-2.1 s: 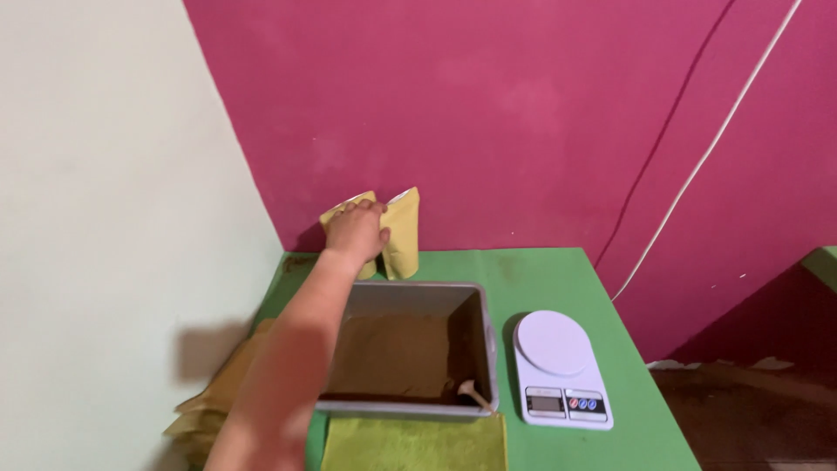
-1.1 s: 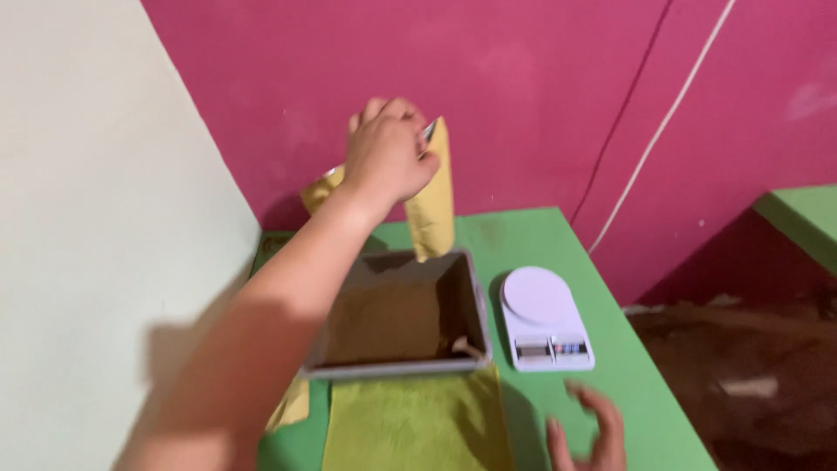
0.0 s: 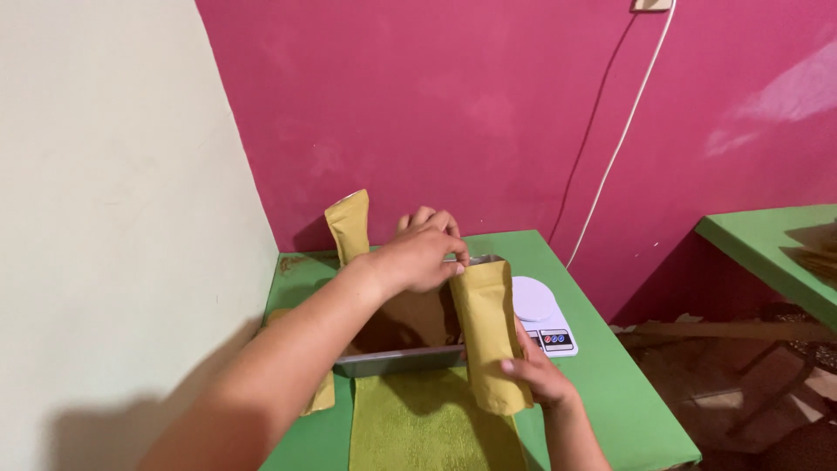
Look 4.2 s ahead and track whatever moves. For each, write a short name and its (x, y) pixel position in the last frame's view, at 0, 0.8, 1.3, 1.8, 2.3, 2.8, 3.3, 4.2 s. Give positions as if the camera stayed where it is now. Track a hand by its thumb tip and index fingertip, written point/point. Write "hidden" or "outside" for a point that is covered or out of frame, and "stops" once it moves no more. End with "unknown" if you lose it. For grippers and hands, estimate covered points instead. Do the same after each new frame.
yellow paper pouch: (490, 335) (555, 286) (515, 264) (476, 260) (447, 267) (426, 264) (435, 246) (469, 252)
left hand: (465, 269)/(464, 271) (520, 270)/(520, 265) (429, 414)/(423, 379) (434, 451)/(426, 412) stops
right hand: (501, 365)/(490, 307) (597, 308)/(560, 284) (539, 252)/(576, 246) (487, 247)/(520, 228) (454, 257)/(483, 229) (431, 253)/(460, 226) (441, 238)/(471, 213) (480, 235)/(507, 222)

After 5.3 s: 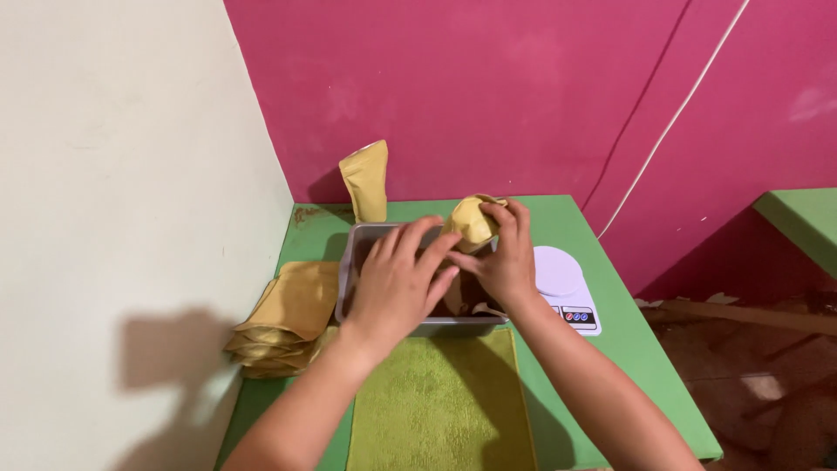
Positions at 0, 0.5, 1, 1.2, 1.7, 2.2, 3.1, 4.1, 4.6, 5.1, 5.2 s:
yellow paper pouch: (472, 224) (459, 233) (448, 241) (448, 245) (450, 254) (446, 239) (444, 231) (480, 237) (476, 238) (474, 199) (467, 209)
left hand: (455, 268)/(456, 233) (434, 262)/(436, 242) (420, 260)/(424, 247) (417, 261)/(419, 249) (424, 269)/(416, 261) (431, 238)/(421, 239) (421, 245)/(409, 226) (404, 255)/(384, 192) (417, 267)/(404, 214) (430, 254)/(417, 255) (443, 252)/(448, 255)
right hand: (447, 252)/(487, 205) (438, 259)/(474, 218) (456, 258)/(474, 239) (460, 258)/(475, 245) (473, 256)/(480, 260) (463, 242)/(460, 234) (473, 217)/(471, 208) (525, 225)/(521, 215) (526, 225)/(522, 214) (529, 217)/(537, 206) (514, 236)/(525, 234)

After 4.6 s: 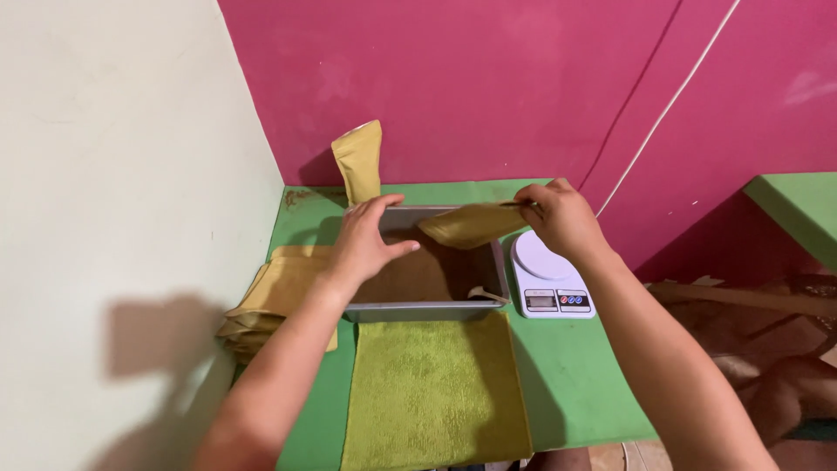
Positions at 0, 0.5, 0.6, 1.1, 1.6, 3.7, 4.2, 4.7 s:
yellow paper pouch: (473, 224) (472, 183) (464, 194) (453, 259) (445, 247) hidden (277, 267) (277, 267)
yellow paper pouch: (358, 162) (358, 162) (358, 162) (358, 162) (358, 162) (364, 164) (364, 167) (377, 136)
left hand: (415, 253)/(401, 198) (428, 240)/(414, 241) (442, 238)/(446, 241) (415, 240)/(425, 235) (435, 259)/(424, 277) (351, 146)/(350, 129) (349, 144)/(342, 139) (371, 93)/(366, 90)
right hand: (525, 210)/(522, 199) (530, 202)/(538, 191) (514, 222)/(525, 219) (480, 303)/(489, 297) (455, 308)/(469, 289) unknown

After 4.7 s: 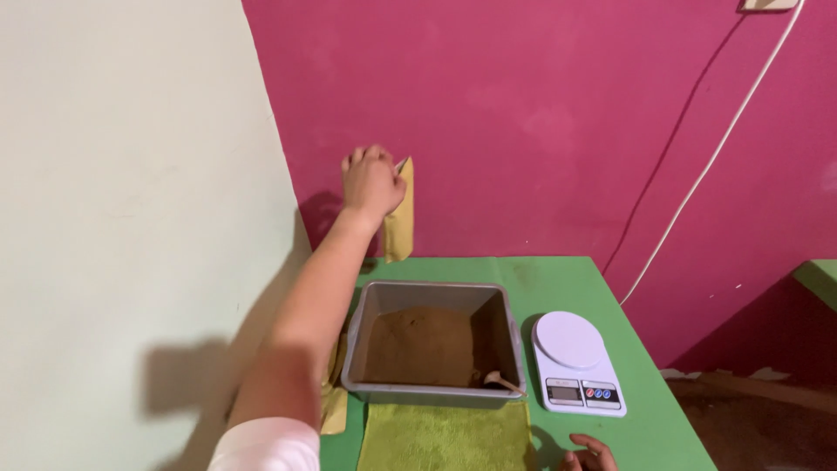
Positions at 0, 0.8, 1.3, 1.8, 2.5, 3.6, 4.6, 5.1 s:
yellow paper pouch: (399, 215) (511, 342) (506, 396) (505, 398) (578, 325) (494, 295) (480, 286) (482, 281)
left hand: (397, 176)/(393, 173) (515, 291)/(513, 302) (485, 332)/(489, 331) (459, 337)/(465, 328) (498, 305)/(501, 291) outside/(450, 460) stops

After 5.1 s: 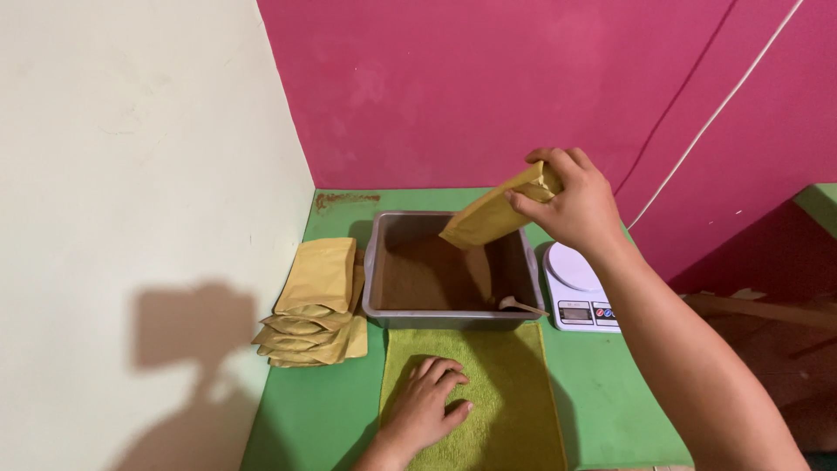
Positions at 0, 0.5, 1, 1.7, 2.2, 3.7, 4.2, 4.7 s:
yellow paper pouch: (498, 209) (472, 217) (509, 216) (516, 214) (516, 216) (524, 227) (527, 235) (493, 250)
left hand: (473, 405)/(467, 379) (472, 404)/(466, 379) (473, 404)/(466, 379) (473, 405)/(465, 379) (473, 404)/(466, 378) (501, 315)/(506, 285) (499, 246)/(508, 240) (471, 266)/(459, 248)
right hand: (511, 198)/(525, 162) (479, 206)/(500, 167) (521, 188)/(544, 168) (538, 189)/(562, 174) (537, 189)/(563, 174) (537, 218)/(570, 173) (506, 256)/(541, 229) (507, 256)/(530, 252)

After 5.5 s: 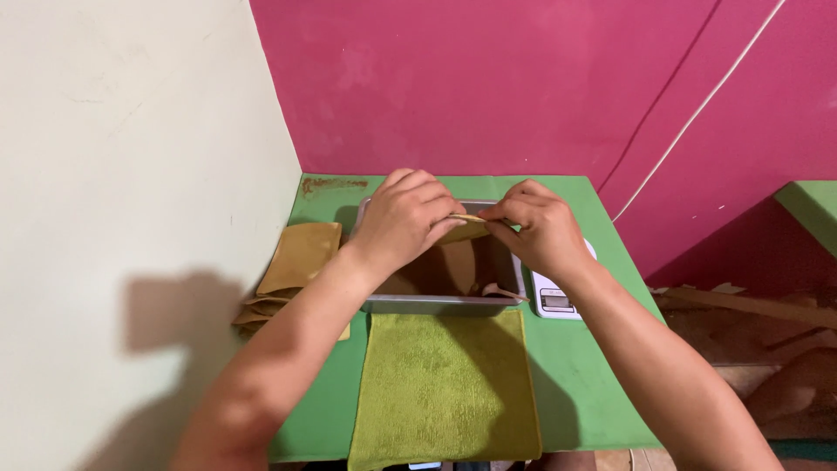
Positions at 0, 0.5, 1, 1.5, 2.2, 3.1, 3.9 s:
yellow paper pouch: (466, 225) (460, 222) (461, 212) (467, 208) (504, 207) (488, 212) (454, 206)
left hand: (461, 219)/(456, 209) (450, 223)/(445, 211) (435, 236)/(428, 212) (427, 241)/(419, 186) (411, 231)/(388, 167) (464, 232)/(459, 177) (453, 196)/(442, 187)
right hand: (491, 221)/(488, 215) (495, 216)/(491, 206) (503, 207)/(502, 193) (525, 204)/(525, 186) (560, 211)/(566, 198) (543, 209)/(541, 190) (459, 225)/(461, 215)

